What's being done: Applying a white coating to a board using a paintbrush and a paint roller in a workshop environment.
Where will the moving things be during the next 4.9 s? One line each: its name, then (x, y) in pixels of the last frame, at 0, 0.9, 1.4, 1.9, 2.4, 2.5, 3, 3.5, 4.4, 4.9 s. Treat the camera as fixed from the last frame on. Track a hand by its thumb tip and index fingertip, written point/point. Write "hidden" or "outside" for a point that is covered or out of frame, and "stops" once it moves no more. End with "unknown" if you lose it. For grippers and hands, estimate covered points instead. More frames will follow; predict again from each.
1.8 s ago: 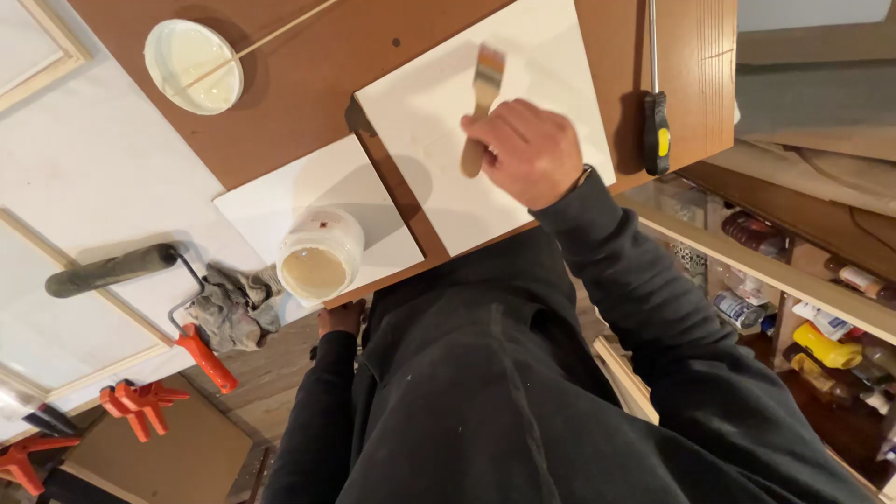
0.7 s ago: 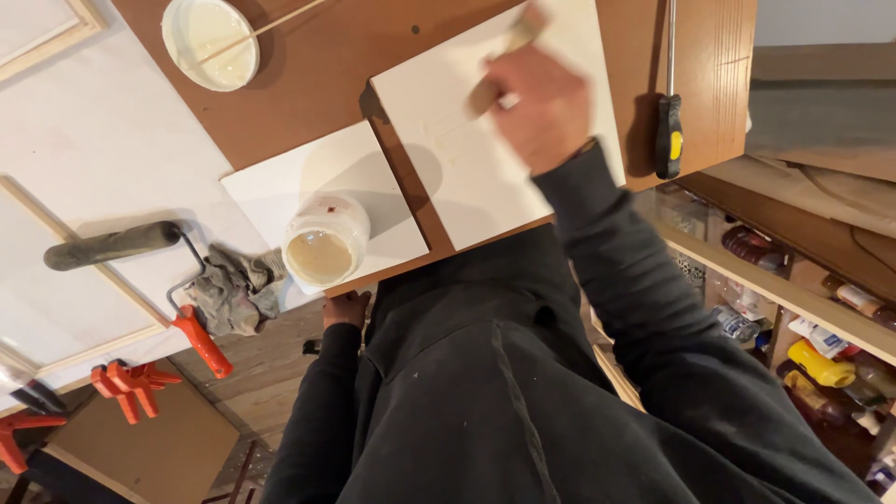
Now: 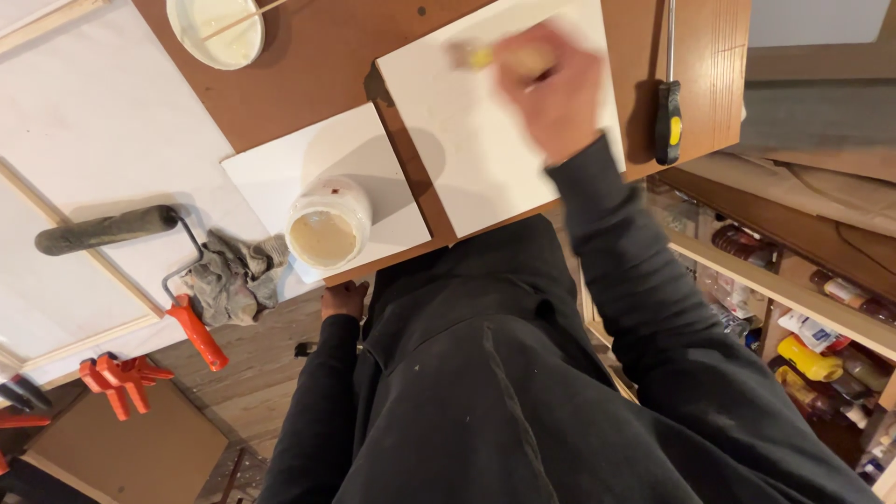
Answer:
wooden-handled paintbrush: (497, 57) (624, 39) (697, 28) (621, 93) (554, 164) (541, 180) (502, 149) (558, 175) (328, 223) (428, 177)
large white board: (493, 109) (506, 105) (509, 127) (527, 161) stops
left hand: (367, 283)/(357, 294) (373, 287)/(362, 295) (373, 281)/(362, 289) (394, 262)/(381, 254) (514, 281)/(514, 245) (531, 269)/(528, 227) (523, 282)/(526, 261) (534, 276)/(529, 268) (356, 304)/(349, 305) (363, 291)/(357, 294)
right hand: (500, 61)/(503, 51) outside (728, 25)/(732, 38) (622, 101)/(624, 110) (560, 171)/(552, 174) (550, 192)/(552, 193) (556, 163)/(537, 139) (602, 185)/(587, 173) (329, 228)/(326, 220) (472, 161)/(454, 154)

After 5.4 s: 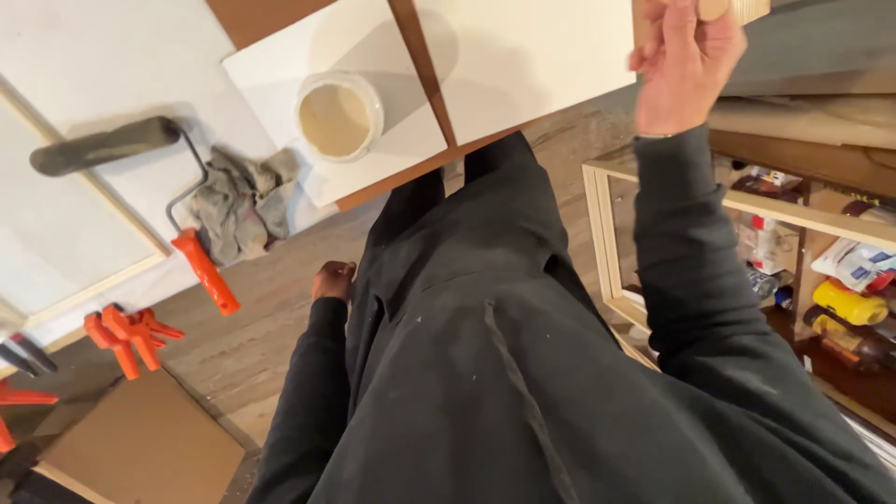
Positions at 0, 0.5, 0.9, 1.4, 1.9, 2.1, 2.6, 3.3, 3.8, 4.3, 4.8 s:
wooden-handled paintbrush: (708, 7) (613, 12) (599, 69) (592, 83) (667, 83) (596, 95) (352, 123) (403, 101) (412, 119) (426, 93) (415, 90)
left hand: (353, 265)/(346, 269) (350, 255)/(345, 261) (353, 253)/(349, 261) (355, 250)/(350, 256) (357, 251)/(351, 258) (357, 247)/(352, 254) (361, 248)/(356, 256) (361, 245)/(353, 247) (346, 184)/(272, 155) (350, 178)/(284, 134) (355, 180)/(289, 135)
right hand: outside/(670, 5) (608, 42)/(596, 21) (611, 92)/(597, 82) (590, 121)/(576, 107) (697, 80)/(682, 78) (645, 90)/(625, 79) (355, 117)/(353, 103) (444, 85)/(424, 82) (450, 106)/(433, 99) (467, 83)/(450, 75) (453, 78)/(441, 69)

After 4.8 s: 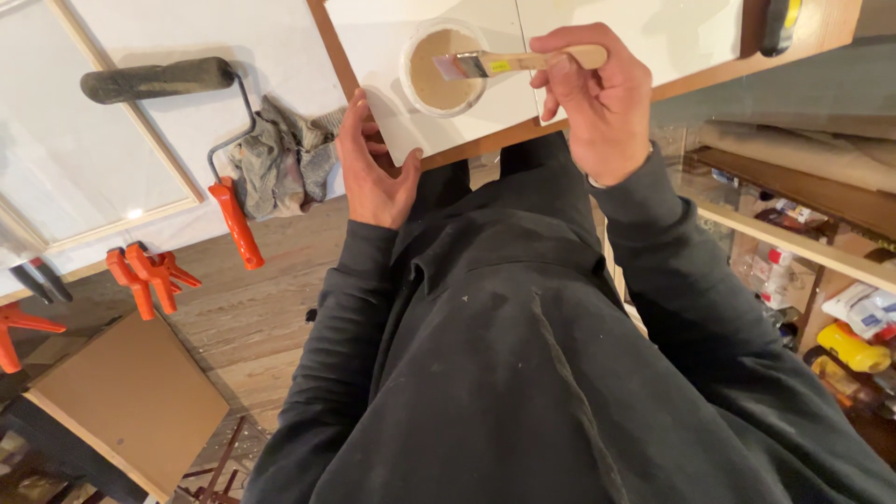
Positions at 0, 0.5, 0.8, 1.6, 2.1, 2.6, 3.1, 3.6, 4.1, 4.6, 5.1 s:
wooden-handled paintbrush: (517, 63) (579, 36) (782, 48) (652, 102) (707, 73) (752, 39) (617, 63) (541, 47) (730, 37) (674, 80) (737, 32)
plastic jar of coating: (445, 66) (449, 55) (463, 58) stops
left hand: (415, 153)/(361, 96) (415, 161)/(368, 97) (374, 221)/(368, 216) (377, 226)/(373, 224) (379, 230)/(372, 229) (381, 227)/(373, 225) (389, 224)/(378, 228) (390, 229)/(382, 232) (388, 222)/(380, 227) (387, 220)/(379, 223) (389, 215)/(380, 218)
right hand: (564, 55)/(546, 45) (645, 37)/(621, 24) (826, 62)/(818, 59) (652, 131)/(646, 117) (681, 103)/(681, 92) (726, 75)/(718, 67) (637, 71)/(638, 55) (565, 49)/(556, 36) (790, 47)/(764, 34) (654, 120)/(652, 105) (693, 87)/(691, 68)

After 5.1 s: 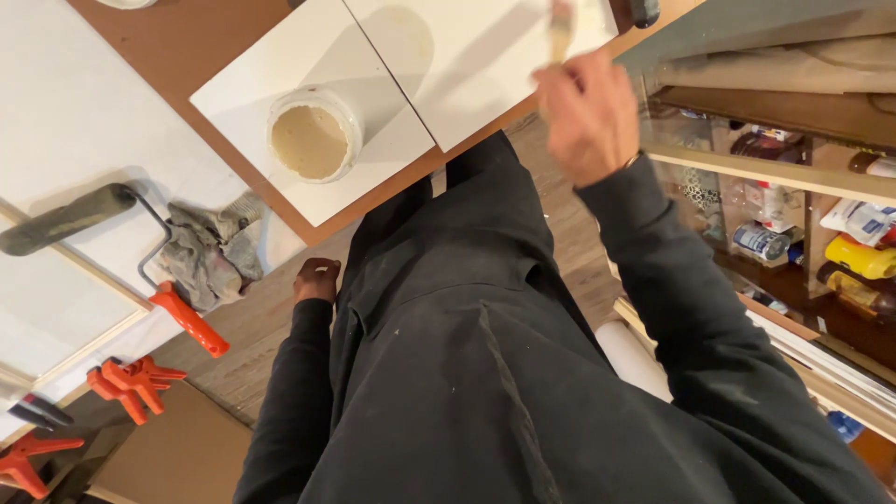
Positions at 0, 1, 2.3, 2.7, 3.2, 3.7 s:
wooden-handled paintbrush: (559, 48) (569, 83) (425, 68) (420, 112) (450, 101) (467, 116)
left hand: (336, 262)/(330, 266) (338, 259)/(330, 261) (346, 262)/(340, 265) (352, 260)/(347, 262) stops
right hand: (537, 107)/(528, 91) (552, 128)/(534, 120) (447, 108)/(419, 100) (454, 149)/(423, 147) (481, 145)/(451, 137) (491, 153)/(465, 146)

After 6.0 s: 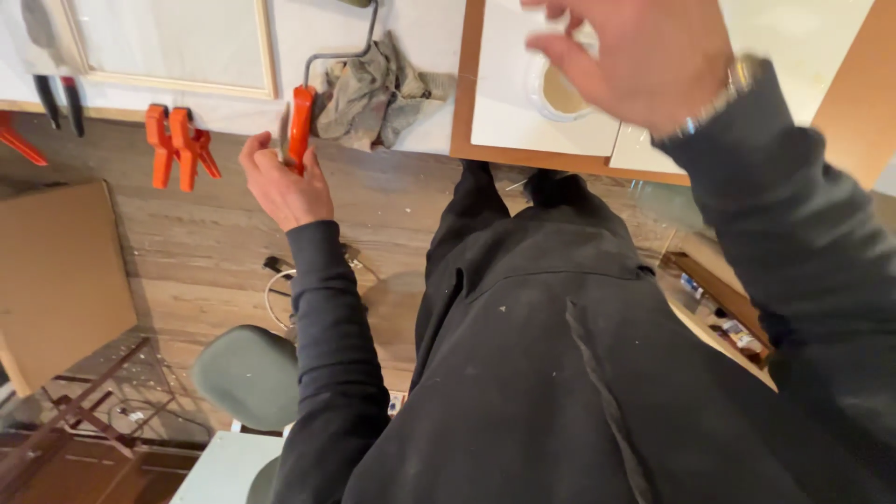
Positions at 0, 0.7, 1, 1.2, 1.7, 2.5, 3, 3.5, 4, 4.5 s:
wooden-handled paintbrush: (284, 137) (265, 157) (452, 210) (474, 214) (403, 135) (397, 72) (400, 72) (402, 68) (411, 66) (415, 67)
paint roller with orange handle: (371, 25) outside (660, 125) (710, 94) (686, 144) (636, 170) (648, 145) (665, 86) (675, 71) (675, 79)
left hand: (310, 151)/(280, 153) (302, 128)/(283, 128) (481, 172)/(452, 178) (523, 189)/(480, 186) (436, 131)/(418, 137) (432, 78)/(403, 97) (435, 79)/(408, 95) (437, 79)/(409, 95) (444, 78)/(412, 95) (446, 79)/(417, 92)
right hand: (535, 60)/(539, 32) (445, 173)/(429, 144) (494, 152)/(474, 120) (712, 115)/(678, 116) (730, 234)/(754, 226) (693, 243)/(662, 244) (706, 219)/(673, 224) (735, 154)/(699, 184) (728, 129)/(692, 167) (712, 132)/(676, 172)

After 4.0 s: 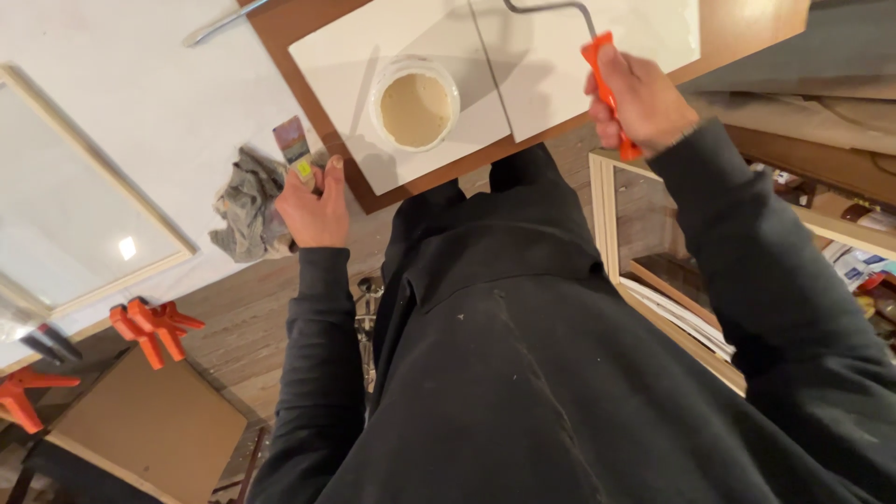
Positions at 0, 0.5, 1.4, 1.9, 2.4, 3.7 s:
paint roller with orange handle: (539, 11) (540, 21) (523, 135) (501, 70) (496, 48) (524, 135)
right hand: (609, 56)/(599, 103) (596, 68)/(588, 115) (597, 171)/(578, 182) (574, 117)/(554, 138) (572, 87)/(563, 131) (598, 192)/(576, 198)

